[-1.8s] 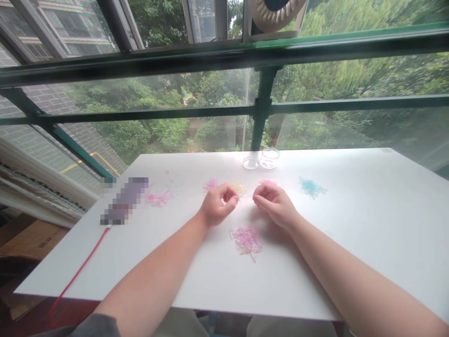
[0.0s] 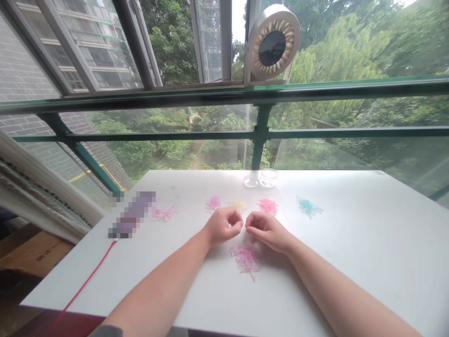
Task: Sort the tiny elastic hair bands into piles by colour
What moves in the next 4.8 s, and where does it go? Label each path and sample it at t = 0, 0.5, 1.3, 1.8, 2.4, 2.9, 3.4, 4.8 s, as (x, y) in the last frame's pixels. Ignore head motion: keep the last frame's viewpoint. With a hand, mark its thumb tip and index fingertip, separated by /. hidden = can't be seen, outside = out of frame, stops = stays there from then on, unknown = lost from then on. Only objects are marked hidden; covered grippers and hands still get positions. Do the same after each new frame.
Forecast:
pink elastic hair band: (244, 226) (246, 226) (247, 225) (247, 224) (246, 224) (277, 203) hidden hidden
left hand: (240, 225)/(240, 226) (242, 226)/(242, 227) (241, 231)/(242, 231) (243, 227)/(242, 227) (241, 223)/(241, 223) (236, 216)/(237, 217) (237, 215)/(237, 216) (243, 223)/(243, 224)
right hand: (246, 230)/(249, 230) (247, 228)/(251, 228) (250, 223)/(253, 224) (250, 225)/(252, 225) (250, 225)/(251, 223) (278, 204)/(277, 205) (285, 206)/(279, 206) (274, 210)/(276, 214)

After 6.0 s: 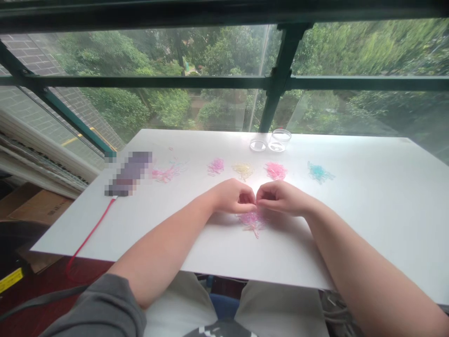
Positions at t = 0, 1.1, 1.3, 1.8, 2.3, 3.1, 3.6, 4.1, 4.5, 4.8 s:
pink elastic hair band: (256, 204) (253, 193) (253, 193) (254, 186) (256, 183) (255, 188) (254, 186) (254, 186) (257, 177) (253, 185)
left hand: (253, 210)/(253, 208) (250, 195)/(252, 191) (251, 194)/(252, 193) (250, 187)/(249, 188) (249, 185)/(248, 187) (251, 190)/(252, 191) (251, 186)/(252, 189) (249, 187)/(250, 188) (244, 179)/(243, 182) (251, 185)/(249, 187)
right hand: (261, 205)/(261, 207) (256, 196)/(259, 198) (255, 196)/(259, 199) (259, 188)/(260, 189) (266, 182)/(266, 186) (260, 189)/(262, 192) (258, 188)/(259, 190) (261, 189)/(261, 191) (269, 177)/(270, 180) (258, 185)/(259, 188)

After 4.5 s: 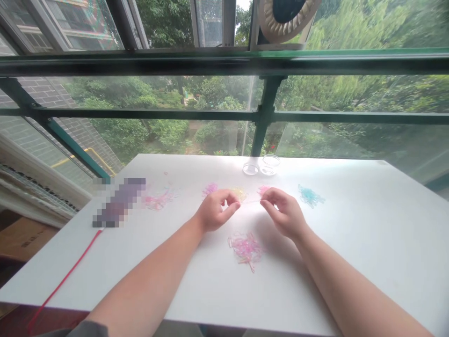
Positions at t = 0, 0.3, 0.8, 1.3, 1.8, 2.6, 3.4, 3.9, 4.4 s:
pink elastic hair band: (250, 202) (247, 211) (249, 209) (251, 206) (264, 199) hidden hidden hidden hidden
left hand: (238, 205)/(237, 208) (245, 211)/(243, 213) (243, 210)/(243, 211) (242, 206)/(242, 208) (240, 206)/(243, 207) (235, 199)/(238, 204) (234, 224)/(241, 222) (234, 246)/(239, 234) (232, 238)/(238, 234)
right hand: (263, 203)/(264, 206) (252, 211)/(253, 214) (256, 212)/(256, 214) (260, 209)/(260, 212) (269, 200)/(267, 202) (288, 192)/(282, 191) (267, 230)/(263, 227) (262, 260)/(265, 249) (265, 249)/(264, 250)

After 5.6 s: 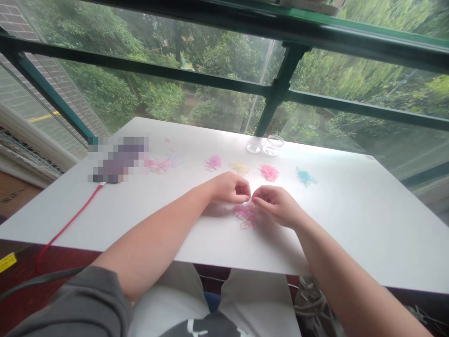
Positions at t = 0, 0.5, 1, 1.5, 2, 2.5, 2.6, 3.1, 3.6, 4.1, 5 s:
thin translucent elastic hair band: (251, 198) (250, 199) (249, 198) (249, 191) (248, 189) (247, 187) (247, 186) (249, 186) (250, 178) (249, 185) (250, 184)
left hand: (247, 200)/(248, 201) (247, 202)/(245, 202) (247, 198)/(245, 198) (246, 195)/(243, 195) (240, 196)/(239, 199) (244, 186)/(245, 188) (246, 186)/(246, 186) (245, 188)/(246, 187) (241, 181)/(241, 182) (244, 186)/(244, 187) (242, 185)/(243, 188)
right hand: (255, 201)/(255, 205) (255, 202)/(253, 203) (256, 205)/(254, 208) (256, 195)/(255, 198) (253, 186)/(252, 186) (251, 189)/(250, 192) (251, 190)/(249, 191) (255, 189)/(254, 190) (261, 183)/(259, 184) stops

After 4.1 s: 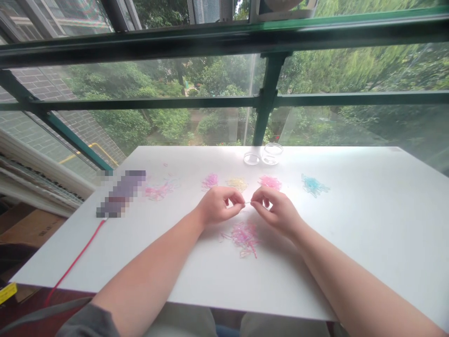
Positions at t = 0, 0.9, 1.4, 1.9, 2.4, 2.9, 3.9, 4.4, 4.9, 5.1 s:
thin translucent elastic hair band: (248, 203) (248, 202) (275, 188) hidden hidden hidden hidden hidden hidden hidden
left hand: (242, 206)/(243, 206) (241, 205)/(241, 207) (244, 205)/(246, 204) (243, 201)/(243, 200) (241, 199)/(242, 200) (237, 196)/(238, 199) (238, 199)/(238, 202) (236, 201)/(237, 201) (243, 213)/(243, 214) (242, 210)/(242, 212)
right hand: (257, 204)/(256, 206) (259, 202)/(258, 204) (280, 190)/(277, 191) (323, 182)/(317, 182) (344, 174)/(327, 171) (338, 176)/(330, 177) (303, 179)/(304, 182) (294, 198)/(293, 199) (259, 216)/(254, 212) (255, 216)/(252, 215)

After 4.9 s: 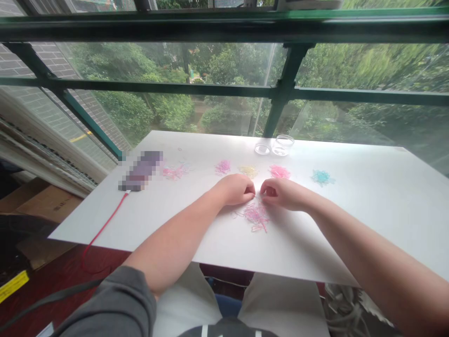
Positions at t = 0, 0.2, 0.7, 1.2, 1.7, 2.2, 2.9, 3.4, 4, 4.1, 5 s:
pinkish-purple elastic hair band: hidden (256, 194) (254, 193) (255, 189) (258, 188) (257, 189) (257, 188) (255, 181) (256, 188) stops
left hand: (253, 196)/(253, 197) (252, 194)/(251, 196) (251, 193)/(249, 195) (252, 187)/(247, 191) (255, 192)/(253, 189) (256, 190)/(254, 189) (254, 189)/(252, 191) (249, 177)/(243, 180) (251, 189)/(250, 190) stops
right hand: (267, 200)/(263, 197) (263, 200)/(261, 199) (258, 196)/(259, 198) (259, 193)/(261, 195) (260, 188)/(263, 193) (261, 189)/(263, 193) (259, 191)/(262, 192) (263, 184)/(266, 188) (258, 189)/(262, 192) stops

